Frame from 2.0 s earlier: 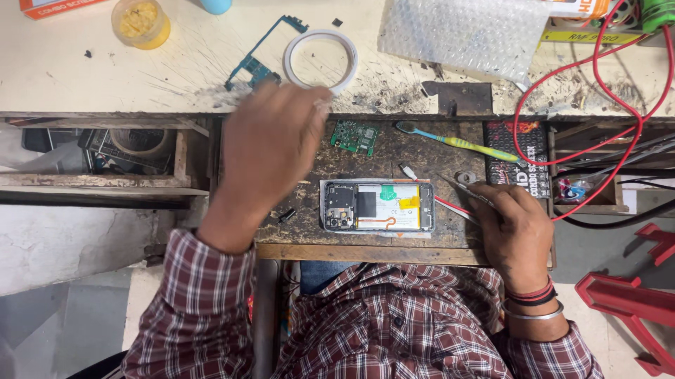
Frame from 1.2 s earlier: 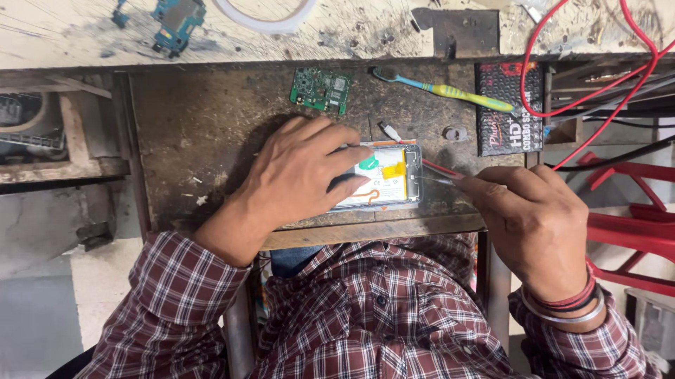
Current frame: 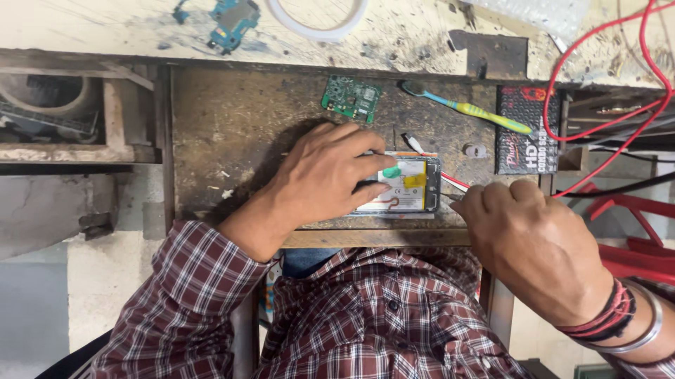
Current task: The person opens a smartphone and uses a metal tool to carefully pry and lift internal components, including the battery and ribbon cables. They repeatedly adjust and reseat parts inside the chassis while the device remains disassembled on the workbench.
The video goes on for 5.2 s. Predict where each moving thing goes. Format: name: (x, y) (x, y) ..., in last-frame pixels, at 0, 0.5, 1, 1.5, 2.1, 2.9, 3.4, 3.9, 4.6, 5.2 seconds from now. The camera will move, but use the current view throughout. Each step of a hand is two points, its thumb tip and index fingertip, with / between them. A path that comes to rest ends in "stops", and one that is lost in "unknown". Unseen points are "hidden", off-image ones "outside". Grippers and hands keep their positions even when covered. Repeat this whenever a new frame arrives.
thin metal precision screwdriver: (464, 201) (464, 199) (462, 198) (472, 196) (491, 199) (504, 206) (500, 199) (497, 198) (508, 205) (490, 215)
left hand: (383, 192)/(390, 165) (383, 193)/(388, 165) (384, 191)/(389, 166) (384, 189)/(389, 165) (398, 193)/(403, 167) (445, 197)/(440, 190) (452, 195)/(446, 187) outside (400, 168)/(397, 146) (385, 182)/(384, 157)
right hand: (489, 222)/(489, 214) (489, 222)/(479, 200) (494, 226)/(474, 201) (502, 225)/(463, 194) (510, 222)/(468, 193) (512, 215)/(507, 196) (500, 204)/(500, 189) (502, 204)/(503, 192) (516, 211)/(517, 195) (506, 226)/(495, 210)

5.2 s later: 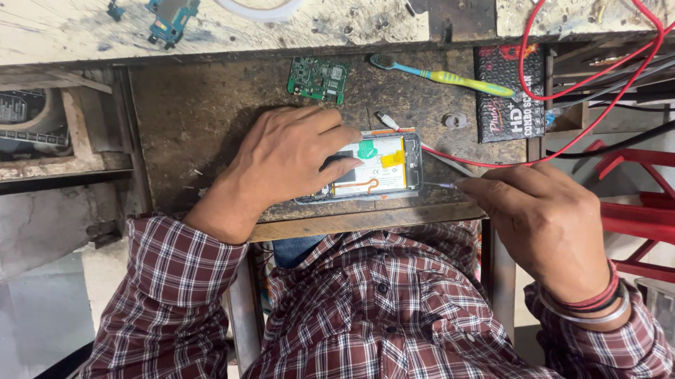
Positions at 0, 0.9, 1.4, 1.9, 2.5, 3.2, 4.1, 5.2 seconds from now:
thin metal precision screwdriver: (464, 188) (426, 194) (433, 196) (439, 193) (452, 191) (493, 193) (461, 174) (457, 175)
left hand: (354, 165)/(350, 139) (351, 166)/(349, 139) (349, 166)/(348, 138) (349, 168)/(347, 140) (350, 166)/(349, 140) (384, 187)/(391, 169) (426, 198)/(414, 189) outside
right hand: (482, 198)/(468, 182) (459, 224)/(448, 202) (462, 224)/(442, 200) (474, 217)/(436, 187) (475, 217)/(440, 192) (496, 215)/(462, 190) (461, 184)/(462, 169) (458, 185)/(460, 169)

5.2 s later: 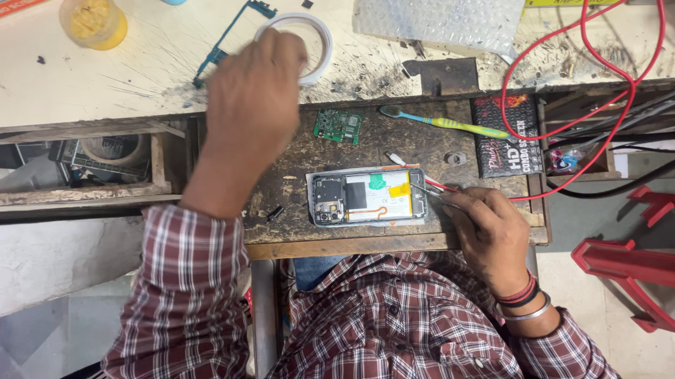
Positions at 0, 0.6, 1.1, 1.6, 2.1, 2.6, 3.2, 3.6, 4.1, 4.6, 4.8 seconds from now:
thin metal precision screwdriver: (448, 200) (447, 200) (450, 199) (455, 186) (442, 176) (430, 171) (415, 173) (472, 168) (469, 196) (451, 208) (451, 208)
left hand: (294, 57)/(291, 62) (261, 31)/(259, 18) (280, 58)/(287, 42) (359, 190)/(359, 170) (355, 193)/(354, 177) (355, 193)/(354, 177) (359, 195)/(355, 181) (384, 179)/(392, 170) (404, 177)/(404, 173) (411, 171)/(404, 167) (406, 162)/(406, 154)
right hand: (451, 210)/(449, 195) (452, 209)/(452, 195) (455, 209)/(455, 194) (465, 197)/(455, 177) (460, 185)/(441, 170) (444, 191)/(429, 177) (431, 177)/(424, 166) (465, 182)/(439, 169) (477, 203)/(471, 188) (454, 217)/(449, 202) (453, 217)/(450, 202)

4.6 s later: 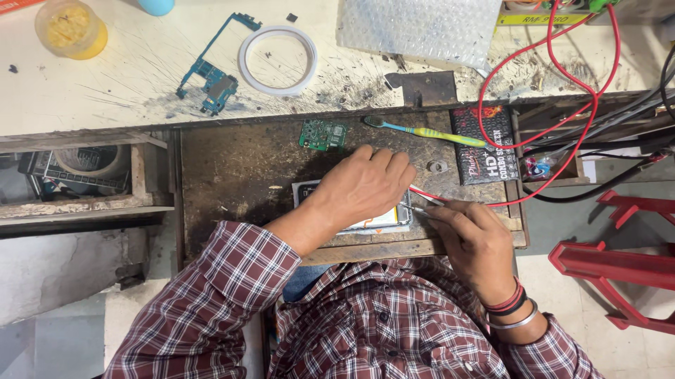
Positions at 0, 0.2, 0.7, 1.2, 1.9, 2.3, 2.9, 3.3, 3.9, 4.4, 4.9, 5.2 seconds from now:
thin metal precision screwdriver: (435, 215) (434, 214) (431, 213) (433, 214) (353, 223) (335, 228) (296, 242) (302, 238) (312, 231) (319, 225) (328, 225) (332, 210)
left hand: (395, 180)/(389, 176) (391, 171)/(391, 163) (249, 34)/(247, 29) (275, 94)/(275, 80) (315, 242)/(300, 181) (312, 245)/(296, 181) (305, 244)/(290, 180) (305, 243)/(293, 184) (306, 246)/(293, 187) (308, 246)/(294, 187) (314, 248)/(305, 200) (313, 244)/(299, 188)
right hand: (437, 223)/(433, 209) (437, 224)/(434, 209) (436, 223)/(433, 208) (439, 225)/(436, 209) (377, 242)/(347, 223) (359, 245)/(333, 225) (331, 257)/(332, 243) (328, 262)/(330, 247) (328, 258)/(331, 243) (329, 256)/(320, 245) (344, 239)/(322, 225) (354, 215)/(332, 205)

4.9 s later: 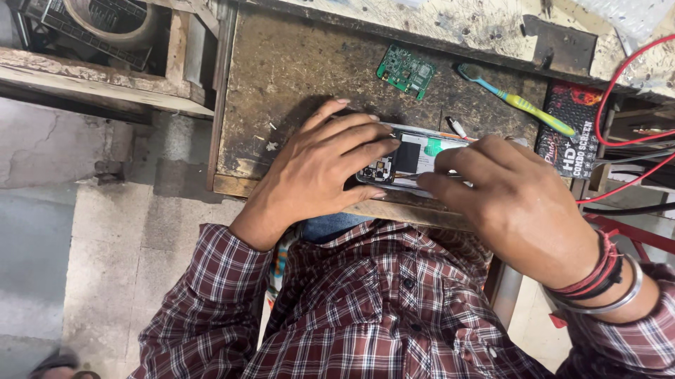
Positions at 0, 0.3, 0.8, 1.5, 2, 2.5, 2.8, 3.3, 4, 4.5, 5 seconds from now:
thin metal precision screwdriver: (432, 179) (434, 162) (429, 162) hidden hidden hidden hidden hidden hidden hidden (414, 159)
left hand: (381, 199)/(390, 142) (380, 194)/(387, 126) (381, 194)/(388, 123) (385, 194)/(390, 123) (387, 194)/(394, 126) (389, 196)/(391, 128) stops
right hand: (446, 199)/(425, 176) (459, 174)/(437, 156) (453, 176)/(432, 157) (428, 186)/(440, 178) (421, 184)/(433, 172) (416, 194)/(426, 180) (420, 191)/(434, 175) (429, 188)/(442, 180) (432, 186)/(439, 174) (431, 189)/(435, 179) (441, 188)/(432, 174)

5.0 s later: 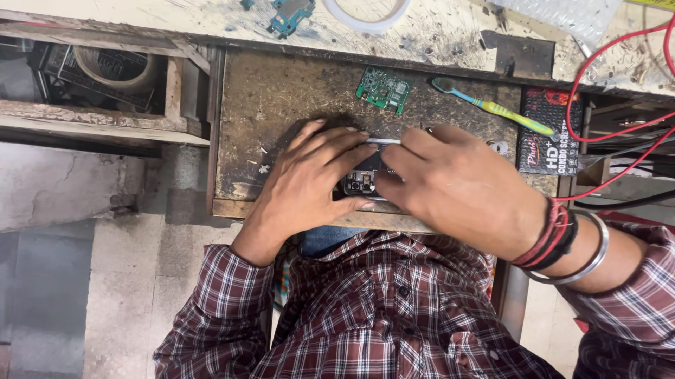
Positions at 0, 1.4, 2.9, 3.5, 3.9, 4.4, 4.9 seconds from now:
thin metal precision screwdriver: (385, 171) (451, 184) stops
left hand: (371, 206)/(370, 146) (385, 179)/(384, 167) (378, 174)/(386, 161) (377, 175)/(390, 160) (389, 147)/(384, 141) unknown
right hand: (412, 195)/(403, 183) (456, 194)/(454, 176) stops

